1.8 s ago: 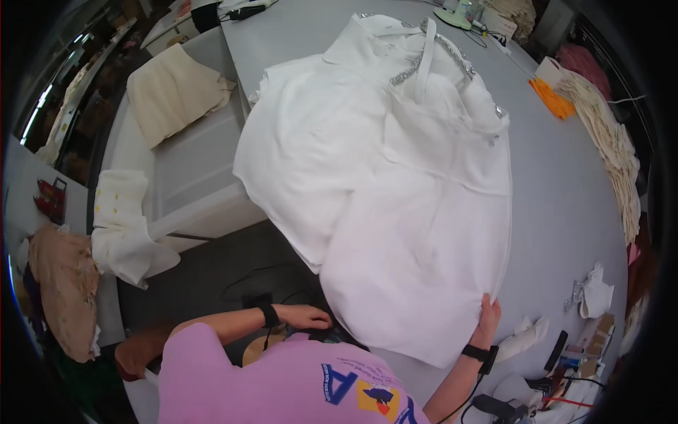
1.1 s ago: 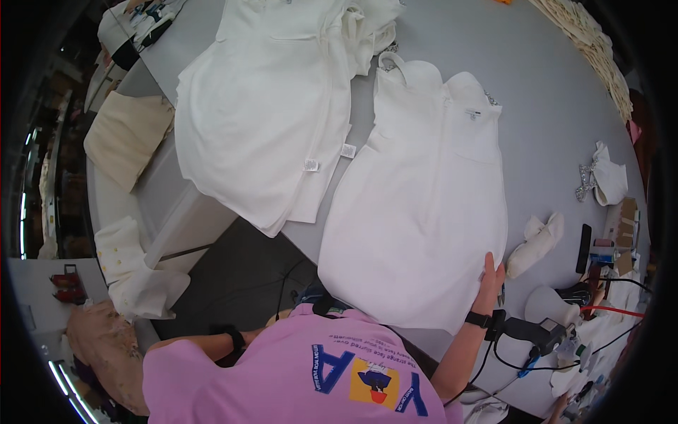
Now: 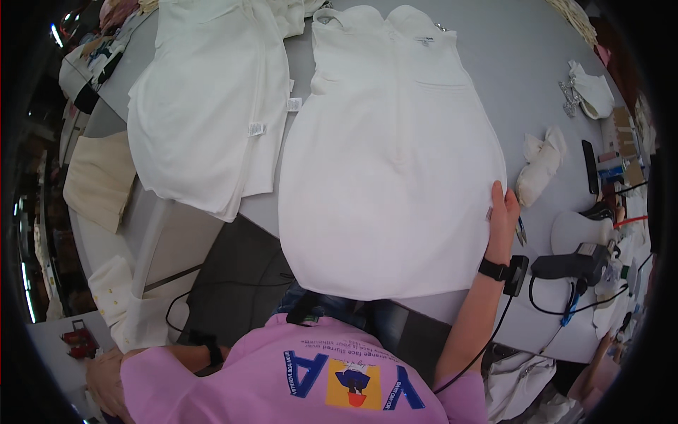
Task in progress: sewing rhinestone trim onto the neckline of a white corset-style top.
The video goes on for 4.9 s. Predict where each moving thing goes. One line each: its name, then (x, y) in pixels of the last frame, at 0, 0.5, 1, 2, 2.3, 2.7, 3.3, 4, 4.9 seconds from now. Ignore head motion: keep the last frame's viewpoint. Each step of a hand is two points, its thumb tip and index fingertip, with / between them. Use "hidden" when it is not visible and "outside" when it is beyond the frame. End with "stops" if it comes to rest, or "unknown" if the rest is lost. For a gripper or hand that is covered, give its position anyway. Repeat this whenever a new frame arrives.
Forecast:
white corset dress with rhinestone straps: (393, 157) (390, 161) (380, 188) (403, 181) (398, 178) (398, 178) (398, 178) (394, 168) (503, 108)
left hand: (259, 364)/(263, 364) (265, 315)/(264, 309) (346, 243)/(353, 191) (323, 257)/(330, 247) (284, 316)/(290, 310) (286, 308)/(287, 302) (300, 317)/(323, 306) (337, 147)/(346, 122) outside
right hand: (497, 182)/(491, 187) (495, 185)/(500, 181) (454, 264)/(451, 257) (478, 192)/(483, 184) (419, 387)/(419, 368) outside (462, 249)/(456, 250) (484, 147)/(493, 137) (583, 198)/(594, 201)

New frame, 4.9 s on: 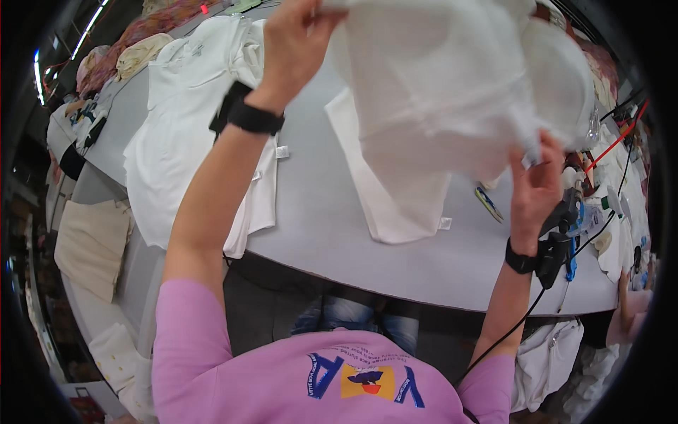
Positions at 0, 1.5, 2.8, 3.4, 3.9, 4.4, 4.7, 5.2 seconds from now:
white corset dress with rhinestone straps: (434, 111) (367, 185) (405, 220) (404, 239) (400, 228) (422, 198) (415, 214) (421, 220)
left hand: (332, 14)/outside (385, 224)/(379, 216) (381, 196)/(387, 203) (396, 217)/(412, 225) (338, 161)/(349, 170) (343, 96)/(356, 103) (374, 165)/(372, 146) (403, 200)/(413, 189)
right hand: (515, 148)/(526, 145) (398, 245)/(397, 230) (403, 230)/(409, 210) (394, 248)/(397, 227) (434, 231)/(427, 199) (485, 257)/(492, 210) (442, 281)/(452, 232) (512, 209)/(473, 203)

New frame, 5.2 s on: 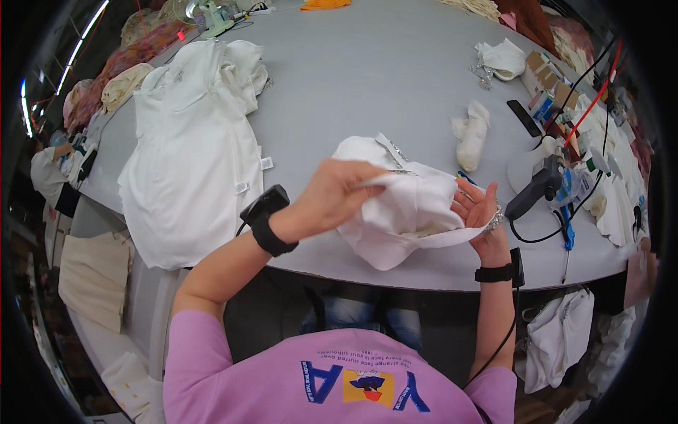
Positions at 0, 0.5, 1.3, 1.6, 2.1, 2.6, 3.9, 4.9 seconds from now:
white corset dress with rhinestone straps: (400, 207) (365, 165) (400, 177) (379, 186) (470, 179) (481, 149) (377, 174) (389, 174)
left hand: (376, 188)/(385, 176) (319, 110)/(326, 99) (362, 241)/(360, 182) (380, 239)/(386, 201) (349, 206)/(368, 184) (309, 102)/(310, 69) (361, 218)/(360, 208) (333, 170)/(344, 182)
right hand: (491, 183)/(452, 185) (467, 190)/(460, 179) (504, 169)/(491, 157) (416, 217)/(423, 164) (594, 144)/(584, 134) (641, 186)/(634, 174) (389, 251)/(386, 240) (375, 193)/(384, 178)

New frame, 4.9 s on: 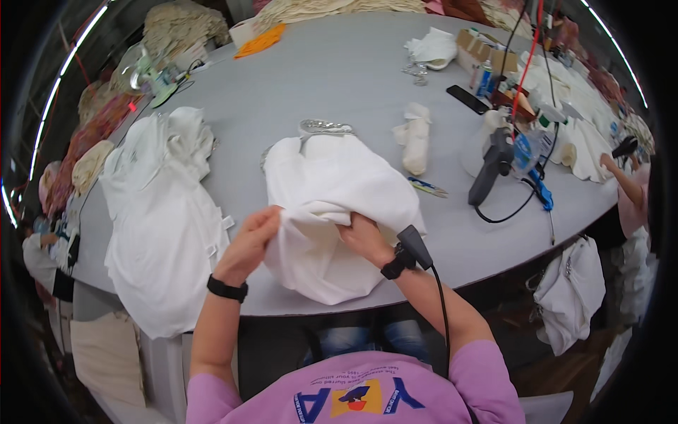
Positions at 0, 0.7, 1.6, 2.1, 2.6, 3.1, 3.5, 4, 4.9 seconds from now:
white corset dress with rhinestone straps: (339, 201) (312, 232) (316, 283) (337, 251) (343, 261) (347, 259) (333, 244) (358, 246) (354, 259)
left hand: (282, 213)/(296, 221) (322, 302)/(338, 263) (259, 373)/(274, 368) (292, 269)/(276, 245) (282, 294)/(279, 267) (281, 204)/(279, 201) (241, 173)/(259, 172) (265, 160)/(278, 159) (300, 253)/(305, 247)
right hand: (334, 222)/(339, 204) (336, 358)/(303, 279) (416, 285)/(405, 287) (409, 231)/(410, 223) (415, 190)/(414, 204) (380, 183)/(389, 172) (422, 140)/(409, 147) (400, 97)/(395, 108) (413, 197)/(420, 176)

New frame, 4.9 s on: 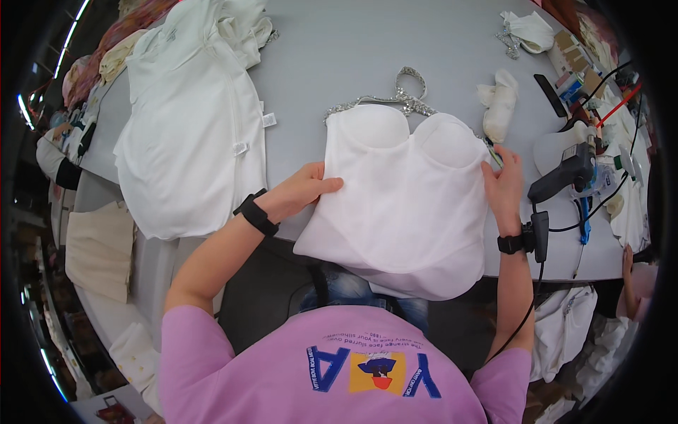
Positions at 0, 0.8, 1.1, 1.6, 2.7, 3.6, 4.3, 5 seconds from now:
white corset dress with rhinestone straps: (400, 207) (431, 189) (363, 165) (364, 161) (392, 189) (419, 167) (400, 218) (397, 219)
left hand: (345, 182)/(349, 177) (360, 263)/(368, 222) (254, 165)/(255, 160) (371, 285)/(386, 259) (282, 278)/(274, 269) (361, 76)/(357, 71) (387, 213)/(406, 209) (339, 131)/(335, 112)
right hand: (479, 165)/(492, 147) (471, 91)/(459, 73) (483, 42)/(475, 21) (478, 147)/(474, 144) (502, 228)/(494, 225) (509, 173)/(512, 163) (451, 151)/(459, 132) (518, 152)/(494, 130)

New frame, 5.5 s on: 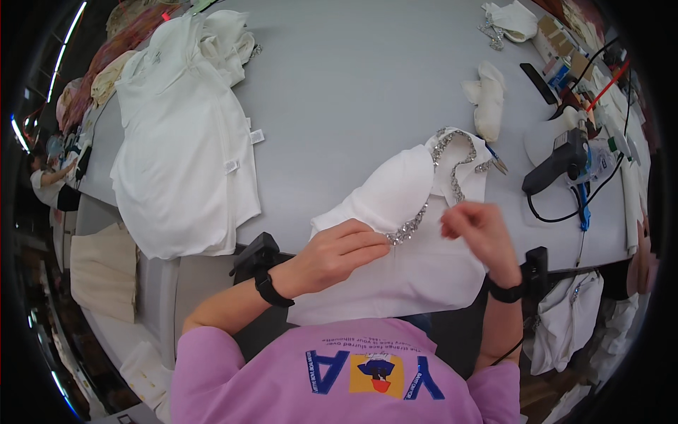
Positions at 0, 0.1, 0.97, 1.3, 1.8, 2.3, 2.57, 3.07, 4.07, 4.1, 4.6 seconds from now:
white corset dress with rhinestone straps: (403, 244) (400, 240) (393, 227) (393, 228) (391, 227) (389, 226) (386, 224) (390, 225) (393, 227) (393, 227) (401, 214)
left hand: (367, 257)/(385, 251) (367, 252)/(383, 248) (335, 216)/(352, 200) (338, 225)/(347, 206) (339, 228)/(347, 208) (338, 230)/(345, 208) (370, 221)/(374, 200) (378, 219)/(372, 192) (392, 233)/(386, 204) (392, 232)/(386, 204) (388, 222)/(385, 200)
right hand: (448, 214)/(444, 224) (409, 237)/(404, 249) (428, 190)/(422, 184) (466, 183)/(461, 181) (422, 208)/(420, 193) (420, 206)/(416, 192) (399, 222)/(400, 212) (405, 270)/(428, 272) (410, 228)/(417, 219) (411, 228)/(418, 219) (405, 224)/(407, 214)

